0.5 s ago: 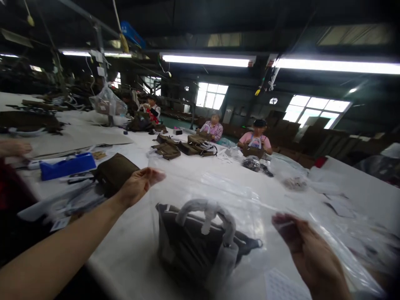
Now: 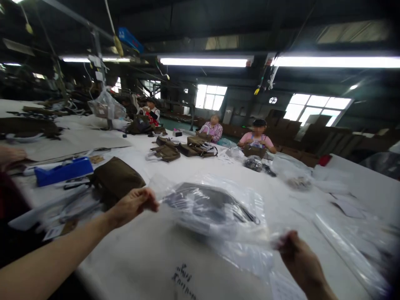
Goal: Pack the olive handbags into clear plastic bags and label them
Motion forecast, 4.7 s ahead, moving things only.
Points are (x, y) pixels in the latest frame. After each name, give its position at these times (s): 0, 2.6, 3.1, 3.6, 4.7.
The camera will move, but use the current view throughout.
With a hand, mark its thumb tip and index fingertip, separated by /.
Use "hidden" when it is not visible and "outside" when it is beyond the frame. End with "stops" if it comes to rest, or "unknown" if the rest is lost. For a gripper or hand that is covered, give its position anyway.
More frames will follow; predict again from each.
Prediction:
olive handbag in clear plastic bag: (209, 212) hidden (207, 260) (198, 258) (207, 248)
right hand: (287, 228)/(285, 235) outside outside (197, 241)/(201, 223) outside

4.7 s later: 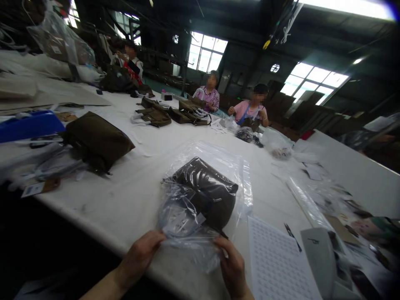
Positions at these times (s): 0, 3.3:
olive handbag in clear plastic bag: (200, 200) (195, 215)
left hand: (161, 243)/(167, 241) (177, 229)/(185, 217)
right hand: (218, 251)/(216, 244) (359, 296)/outside

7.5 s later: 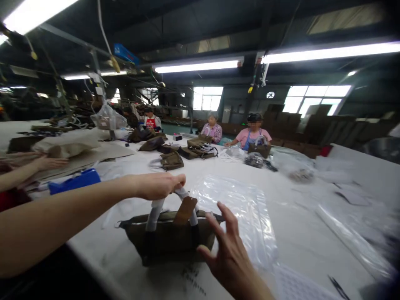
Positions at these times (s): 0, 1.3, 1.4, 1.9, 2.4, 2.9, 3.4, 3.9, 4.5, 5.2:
olive handbag with wrapped handles and tag: (172, 236) outside outside outside (211, 286) (219, 256) (210, 251) (216, 253) (215, 256) (219, 257)
right hand: (208, 243)/(209, 217) (276, 261)/(265, 263) (261, 274)/(253, 273) (244, 279)/(242, 275) (243, 299)/(252, 261) (238, 272)/(233, 245) (209, 258)/(212, 235) (244, 238)/(241, 231) (245, 245)/(240, 247) (246, 254)/(243, 241)

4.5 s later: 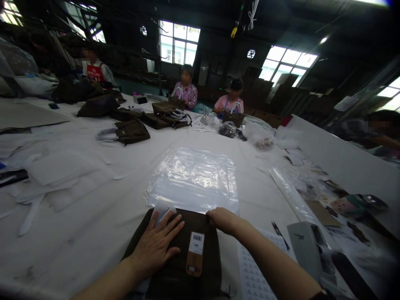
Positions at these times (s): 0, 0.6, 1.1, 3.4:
olive handbag with wrapped handles and tag: (178, 253) (184, 251) (186, 247) (177, 240)
left hand: (179, 249)/(185, 224) (211, 219)/(211, 221) (208, 215)/(210, 219) (202, 198)/(205, 192)
right hand: (213, 221)/(208, 223) (213, 231)/(211, 218) (213, 228)/(213, 224) (207, 215)/(204, 216)

